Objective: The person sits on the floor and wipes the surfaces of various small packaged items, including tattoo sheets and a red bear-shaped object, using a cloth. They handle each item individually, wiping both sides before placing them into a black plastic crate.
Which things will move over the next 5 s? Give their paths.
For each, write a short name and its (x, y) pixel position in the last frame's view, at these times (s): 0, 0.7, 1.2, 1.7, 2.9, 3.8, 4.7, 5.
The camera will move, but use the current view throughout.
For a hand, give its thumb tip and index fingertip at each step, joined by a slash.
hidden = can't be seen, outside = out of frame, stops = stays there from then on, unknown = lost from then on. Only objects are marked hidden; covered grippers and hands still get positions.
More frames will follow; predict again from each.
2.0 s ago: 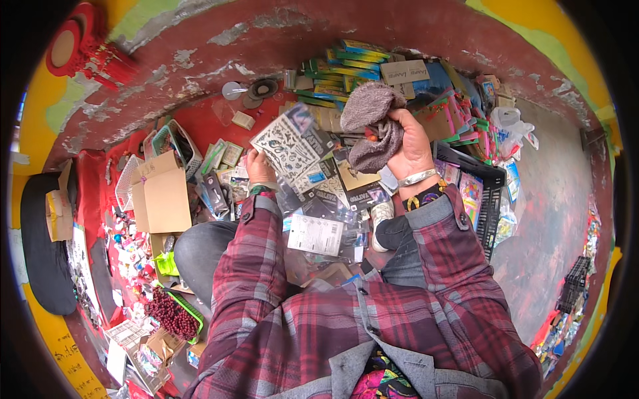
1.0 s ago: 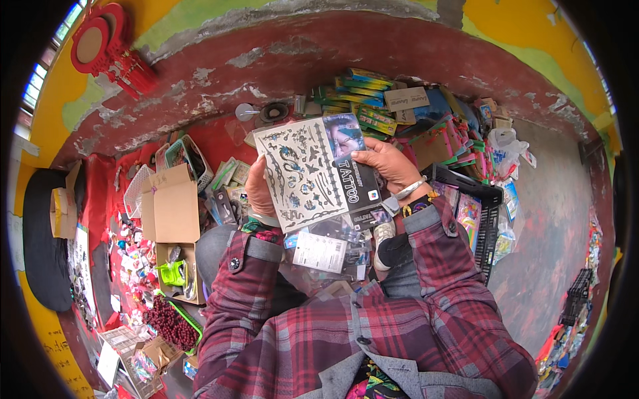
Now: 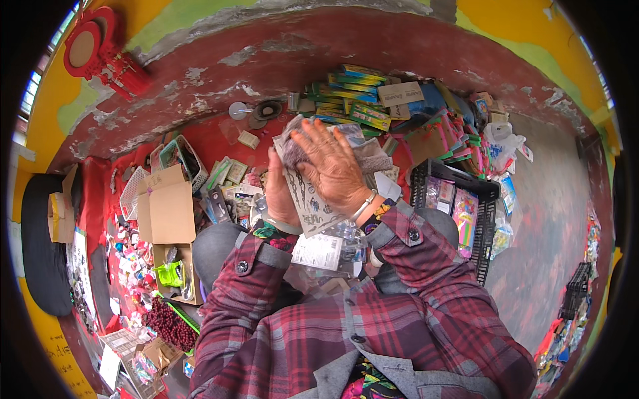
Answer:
gray-purple cloth: (298, 148) (290, 158) (371, 134) (351, 149) (353, 120) (314, 147) (282, 188) (291, 170)
tattoo sheet pack with dragon and band designs: (318, 185) (319, 197) (306, 186) (312, 190) (299, 140) (301, 148) (317, 162) (333, 171)
left hand: (274, 154)/(305, 135) (313, 187)/(324, 168) (277, 179)/(290, 157) (282, 178)/(296, 169) (282, 159)/(299, 141) (251, 146)/(288, 125) (273, 166)/(297, 147) (296, 171)/(320, 158)
right hand: (298, 168)/(295, 134) (300, 166)/(296, 139) (375, 113)/(362, 104) (348, 162)/(338, 139) (363, 113)/(361, 95) (314, 158)/(315, 127) (287, 201)/(275, 168) (295, 179)/(285, 146)

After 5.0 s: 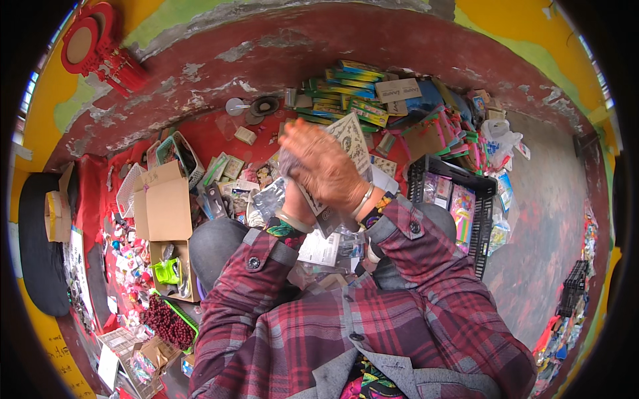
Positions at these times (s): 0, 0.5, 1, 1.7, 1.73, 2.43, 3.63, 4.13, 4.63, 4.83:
gray-purple cloth: (290, 163) (282, 170) (353, 175) (376, 107) (370, 110) (296, 182) (306, 139) (304, 140) (313, 137) (341, 147)
tattoo sheet pack with dragon and band designs: (332, 165) (314, 151) (309, 163) (331, 117) (331, 115) (296, 148) (327, 176) (329, 182) (324, 187) (323, 179)
left hand: (294, 165)/(319, 152) (265, 161)/(288, 140) (264, 146)/(302, 133) (248, 135)/(262, 127) (251, 136)/(271, 127) (254, 139)/(272, 130) (277, 144)/(314, 131) (287, 150)/(317, 138) (311, 158)/(332, 146) (305, 159)/(321, 144)
right hand: (293, 172)/(285, 139) (283, 192)/(273, 162) (341, 115)/(343, 106) (368, 112)/(373, 97) (361, 118)/(365, 100) (309, 198)/(292, 188) (306, 155)/(307, 118) (306, 151)/(306, 118) (313, 143)/(320, 116) (329, 125)/(341, 116)

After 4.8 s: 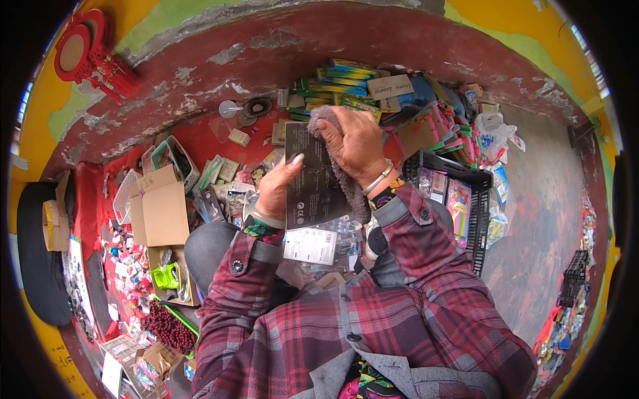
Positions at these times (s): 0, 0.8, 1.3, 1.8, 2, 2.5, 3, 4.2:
gray-purple cloth: (332, 145) (391, 119) (294, 144) (294, 159) (291, 163) (312, 130) (312, 152) (317, 138)
tattoo sheet pack with dragon and band designs: (315, 178) (286, 146) (301, 164) (289, 148) (279, 146) (268, 140) (245, 125) (302, 163)
left hand: (296, 158)/(311, 143) (235, 143)/(261, 131) (266, 140)/(297, 130) (247, 139)/(283, 122) (245, 140)/(278, 125) (225, 139)/(254, 117) (207, 148)/(231, 120) (290, 166)/(300, 148)
right hand: (318, 123)/(330, 113) (420, 80)/(407, 87) (297, 148)/(298, 134) (285, 171)/(292, 138) (282, 182)/(283, 141) (313, 136)/(315, 115) (328, 125)/(312, 122) (317, 141)/(317, 111)

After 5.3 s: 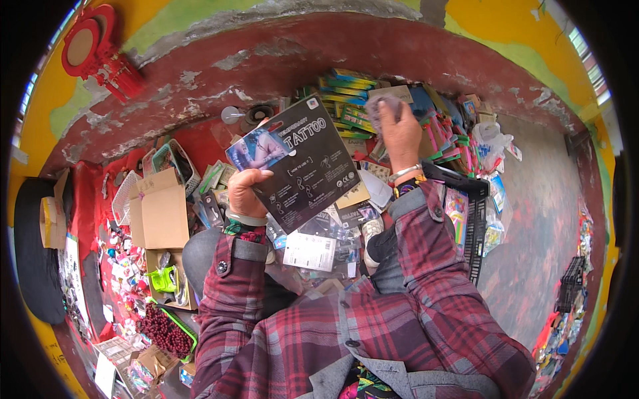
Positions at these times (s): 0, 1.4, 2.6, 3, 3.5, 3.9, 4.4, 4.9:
gray-purple cloth: (381, 108) (373, 117) (327, 161) (330, 164) (351, 157) (378, 136) (316, 159) (350, 142)
tattoo sheet pack with dragon and band designs: (294, 163) (301, 163) (307, 194) (311, 189) (313, 188) (271, 143) (260, 127) (296, 124)
left hand: (266, 174)/(276, 140) (247, 155)/(271, 135) (307, 183)/(315, 174) (301, 164)/(305, 161) (283, 155)/(290, 152) (220, 139)/(232, 131) (212, 148)/(221, 134) (235, 143)/(243, 131)
right hand: (381, 105)/(388, 103) (401, 105)/(381, 98) (329, 176)/(319, 150) (331, 169)/(325, 159) (345, 161)/(345, 157) (376, 131)/(372, 126) (343, 127)/(320, 127) (355, 119)/(351, 114)

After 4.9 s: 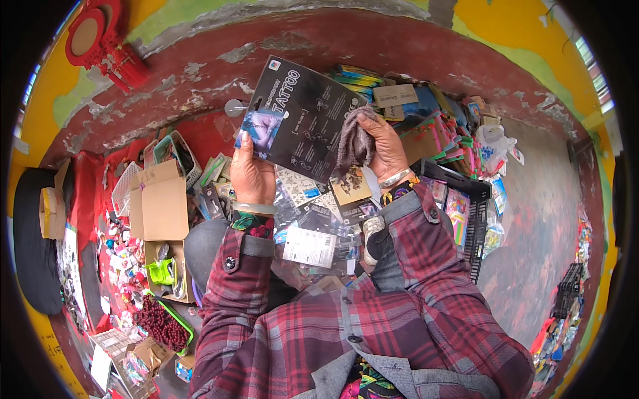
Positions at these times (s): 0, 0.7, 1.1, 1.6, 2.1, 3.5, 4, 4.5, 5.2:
gray-purple cloth: (355, 138) (331, 159) (347, 153) (340, 146) (329, 148) (284, 190) (290, 191) (297, 177) (366, 140)
tattoo sheet pack with dragon and band designs: (302, 118) (315, 172) (304, 166) (319, 217) (348, 200) (418, 234) (417, 239) (434, 241) hidden
left hand: (240, 135)/(248, 123) (317, 157)/(314, 154) (271, 139)/(271, 140) (302, 169)/(304, 173) (322, 168)/(325, 168) (274, 189)/(268, 167) (283, 192)/(276, 170) (287, 184)/(285, 164) (268, 145)/(278, 146)
right hand: (361, 115)/(357, 110) (329, 166)/(326, 155) (343, 158)/(345, 149) (350, 137)/(338, 129) (363, 200)/(365, 195) (404, 253)/(410, 255) (408, 255)/(415, 258) (444, 189)/(442, 187) (384, 120)/(367, 117)

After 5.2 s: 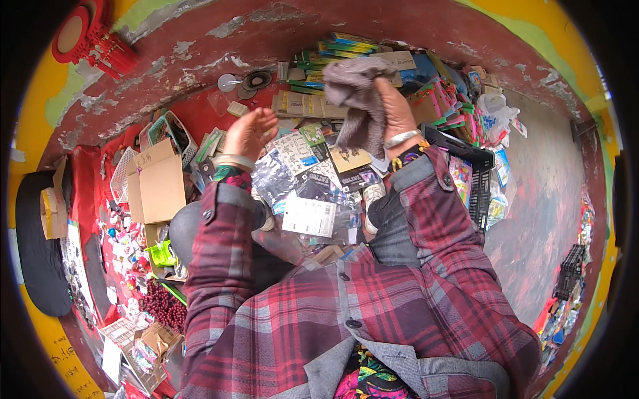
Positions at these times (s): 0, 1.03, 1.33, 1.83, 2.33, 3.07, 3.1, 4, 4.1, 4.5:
gray-purple cloth: (357, 98) (378, 108) (367, 106) (377, 88) (357, 103) (364, 93) (362, 93) (260, 116) (285, 80) (241, 135)
tattoo sheet pack with flower and swan designs: hidden (289, 152) (283, 140) (283, 97) (302, 148) (304, 130) (304, 129) (311, 121) (309, 129) (304, 125)
left hand: (258, 112)/(268, 113) (294, 159)/(293, 159) (270, 134)/(271, 137) (217, 122)/(220, 116) (255, 128)/(255, 125) (284, 119)/(292, 88) (283, 117)/(291, 87) (237, 101)/(290, 76) (239, 103)/(293, 76) (282, 126)/(273, 110)
right hand: (375, 76)/(357, 74) (403, 82)/(382, 79) (388, 81)/(366, 77) (397, 70)/(385, 67) (360, 84)/(342, 76) (370, 81)/(370, 76) (367, 81)/(367, 77) (291, 132)/(282, 108) (308, 108)/(304, 85) (278, 156)/(262, 133)

